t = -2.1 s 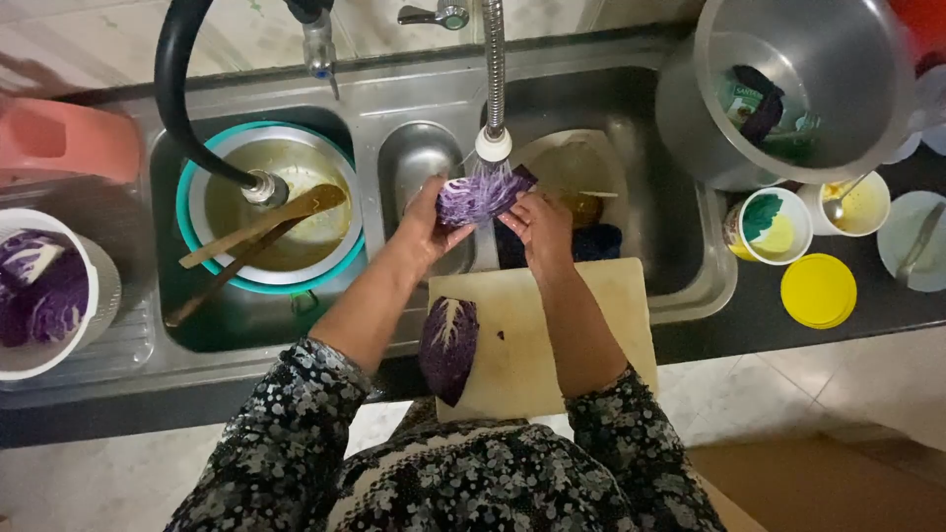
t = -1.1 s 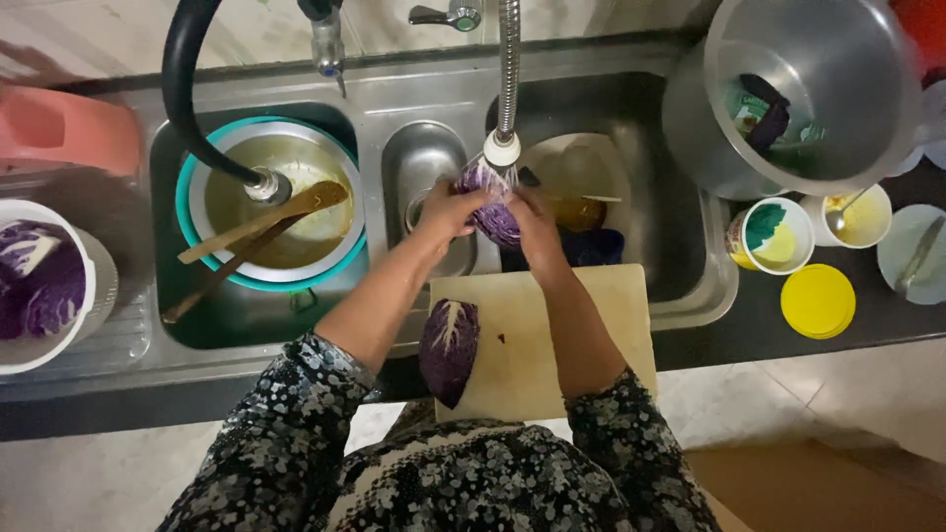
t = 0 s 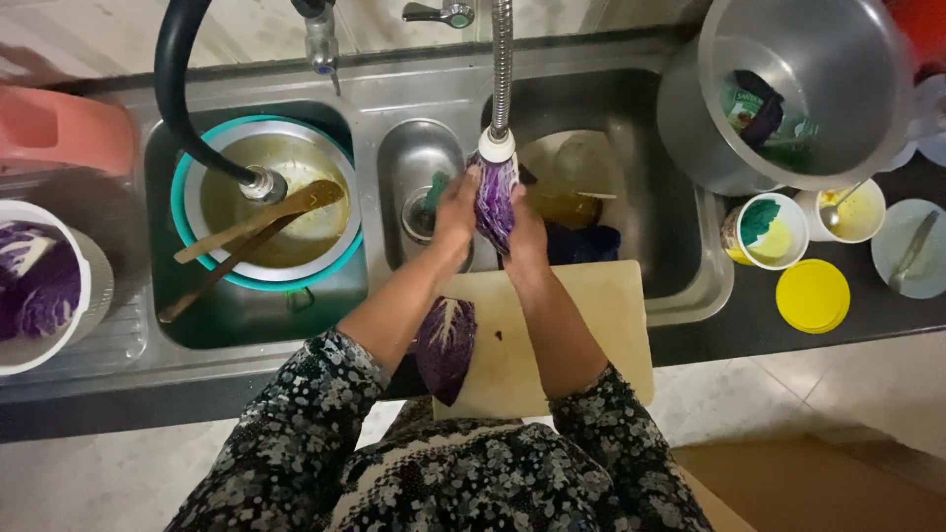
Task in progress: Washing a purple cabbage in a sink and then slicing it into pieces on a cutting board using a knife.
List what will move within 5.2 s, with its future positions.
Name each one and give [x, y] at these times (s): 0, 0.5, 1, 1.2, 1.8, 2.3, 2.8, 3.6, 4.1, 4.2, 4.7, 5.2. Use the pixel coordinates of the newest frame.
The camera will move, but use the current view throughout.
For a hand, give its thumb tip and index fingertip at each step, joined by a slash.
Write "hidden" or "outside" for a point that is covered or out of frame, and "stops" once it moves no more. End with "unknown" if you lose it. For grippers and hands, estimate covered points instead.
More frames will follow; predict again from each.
purple cabbage wedge: [495, 202] [501, 204] [501, 207] [501, 208] [499, 203] [496, 201] [488, 195] [485, 186] [481, 182] [480, 184] [493, 196] [522, 186]
left hand: [484, 166]/[486, 167] [497, 180]/[492, 176] [501, 180]/[495, 172] [501, 183]/[490, 181] [485, 173]/[496, 184] [483, 177]/[483, 174] [493, 183]/[484, 172] [487, 192]/[478, 166] [487, 200]/[476, 164] [485, 202]/[475, 168] [507, 211]/[487, 167] [478, 202]/[487, 181]
right hand: [519, 182]/[499, 191] [523, 182]/[506, 192] [500, 178]/[508, 182] [492, 184]/[503, 190] [485, 182]/[498, 179] [490, 185]/[499, 183] [498, 180]/[498, 182] [507, 182]/[506, 181] [502, 178]/[505, 171] [497, 177]/[503, 169] [486, 186]/[488, 165] [514, 207]/[547, 162]

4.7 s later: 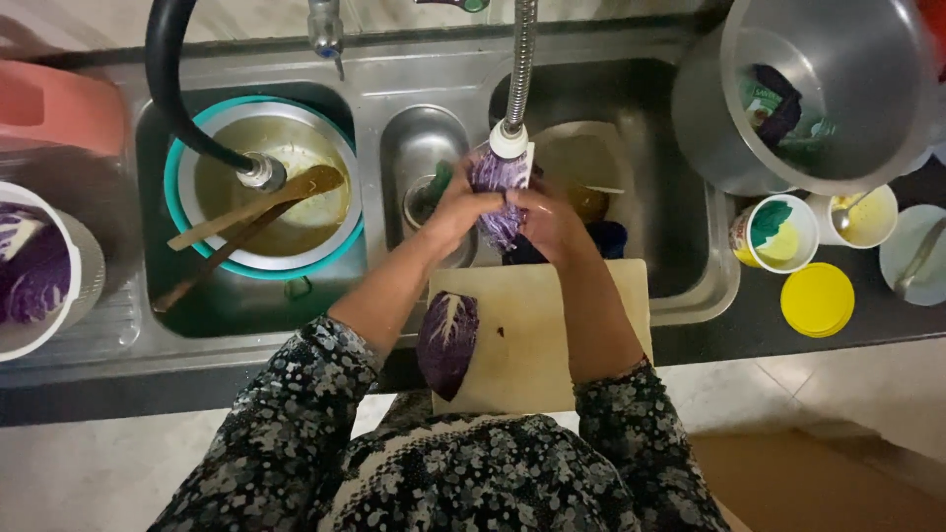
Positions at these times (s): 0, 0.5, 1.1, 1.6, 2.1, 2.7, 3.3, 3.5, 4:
purple cabbage wedge: [501, 192] [546, 179] [697, 101] [786, 55] [733, 104] [664, 136] [623, 172] [661, 192] [471, 236]
left hand: [515, 209]/[496, 161] [486, 199]/[495, 176] [310, 251]/[315, 227] [163, 325]/[177, 305] [134, 348]/[144, 325] [152, 360]/[167, 333] [133, 365]/[155, 342] [128, 377]/[147, 352] [146, 385]/[154, 357]
right hand: [495, 182]/[497, 160] [524, 207]/[559, 159] [617, 188]/[672, 103] [650, 189]/[761, 63] [694, 128]/[706, 124] [643, 171]/[689, 159] [586, 206]/[624, 161] [606, 246]/[652, 192] [385, 303]/[407, 247]

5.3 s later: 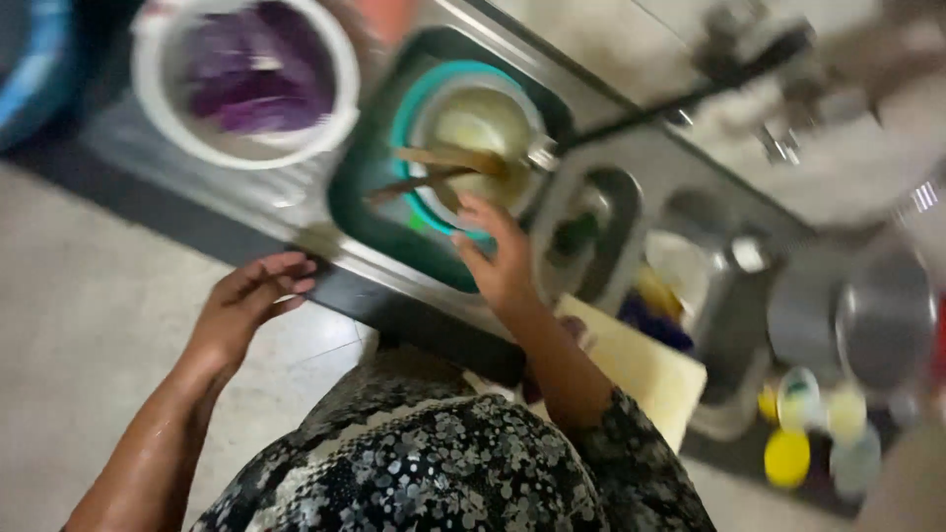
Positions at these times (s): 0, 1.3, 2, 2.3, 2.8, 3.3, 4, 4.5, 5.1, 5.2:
purple cabbage wedge: [569, 340] [612, 354] [711, 297] [690, 281] [689, 275] [698, 287] [692, 279] [699, 283] [682, 277] [685, 277]
left hand: [288, 280]/[299, 260] [648, 357]/[629, 331] [770, 289]/[740, 276] [731, 264]/[710, 262] [745, 255]/[723, 254] [761, 277]/[741, 263] [738, 259]/[718, 261] [755, 263]/[724, 266] [750, 279]/[722, 274] [748, 280]/[722, 273]
right hand: [454, 236]/[469, 196] [633, 359]/[645, 345] [741, 305]/[737, 295] [715, 286]/[722, 277] [715, 286]/[716, 276] [725, 284]/[725, 276] [709, 282]/[723, 269] [709, 292]/[728, 269] [710, 286]/[709, 277] [715, 281]/[711, 271]

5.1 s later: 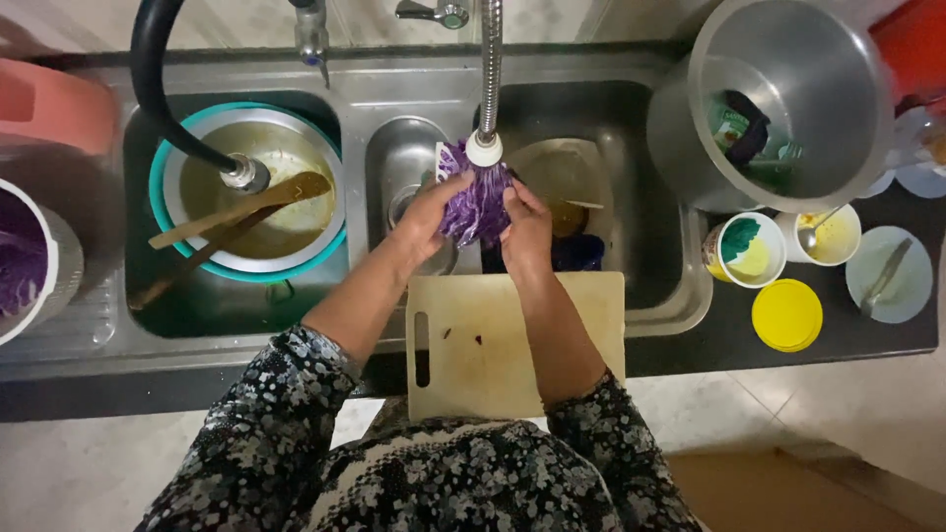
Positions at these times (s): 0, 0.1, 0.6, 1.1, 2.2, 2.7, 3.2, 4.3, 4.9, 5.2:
left hand: [479, 170]/[480, 175] [481, 172]/[479, 174] [481, 180]/[476, 174] [482, 184]/[473, 177] [471, 158]/[477, 163] [481, 180]/[485, 176] [480, 178]/[483, 184] [492, 194]/[488, 182] [482, 182]/[477, 174] [484, 169]/[484, 175]
right hand: [508, 188]/[510, 177] [502, 181]/[504, 171] [496, 182]/[498, 172] [485, 183]/[491, 165] [477, 196]/[494, 169] [495, 186]/[504, 178] [488, 182]/[497, 173] [491, 193]/[501, 184] [476, 179]/[490, 170] [471, 195]/[491, 177]

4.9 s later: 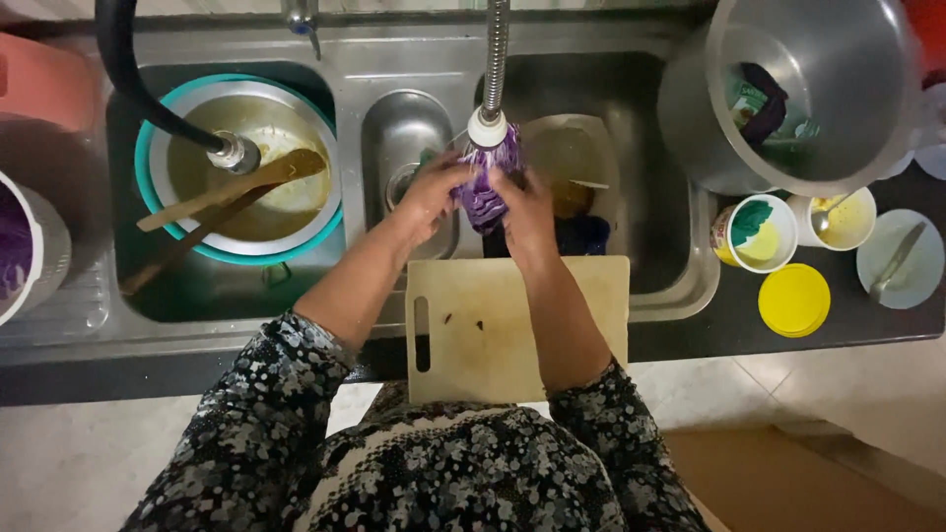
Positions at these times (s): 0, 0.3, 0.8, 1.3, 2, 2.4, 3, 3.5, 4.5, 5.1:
purple cabbage wedge: [489, 180] [490, 181] [495, 187] [484, 189] [491, 186] [483, 187] [489, 182] [483, 187] [480, 185] [431, 163]
left hand: [483, 162]/[477, 153] [485, 149]/[485, 155] [493, 168]/[477, 156] [473, 156]/[473, 144] [473, 159]/[476, 146] [467, 158]/[465, 146] [463, 150]/[465, 139] [462, 154]/[465, 148] [515, 186]/[475, 148] [458, 165]/[431, 133]
right hand: [477, 160]/[491, 150] [471, 176]/[493, 156] [488, 171]/[501, 159] [508, 162]/[498, 159] [512, 168]/[509, 167] [484, 145]/[486, 137] [509, 153]/[500, 158] [494, 147]/[487, 147] [506, 165]/[486, 146] [548, 208]/[531, 193]

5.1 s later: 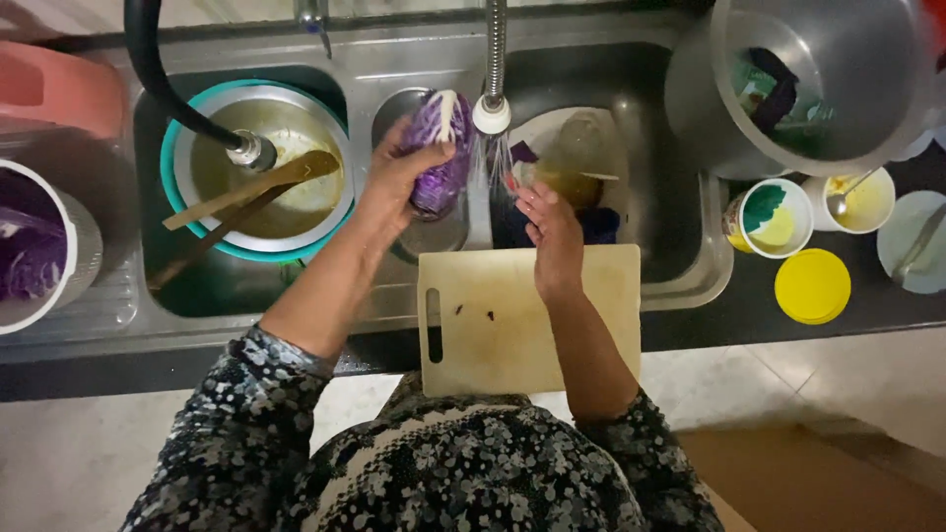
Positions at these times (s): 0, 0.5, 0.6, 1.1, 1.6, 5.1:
purple cabbage wedge: [439, 151] [385, 75] [373, 62] [310, 35] [382, 170] hidden
left hand: [464, 151]/[439, 122] [402, 130]/[382, 28] [396, 123]/[372, 10] [355, 98]/[291, 20] [387, 201]/[373, 133] unknown
right hand: [555, 194]/[539, 182] [547, 215]/[536, 203] [546, 216]/[535, 205] [530, 224]/[521, 206] [521, 231]/[522, 213] [551, 364]/[532, 360]

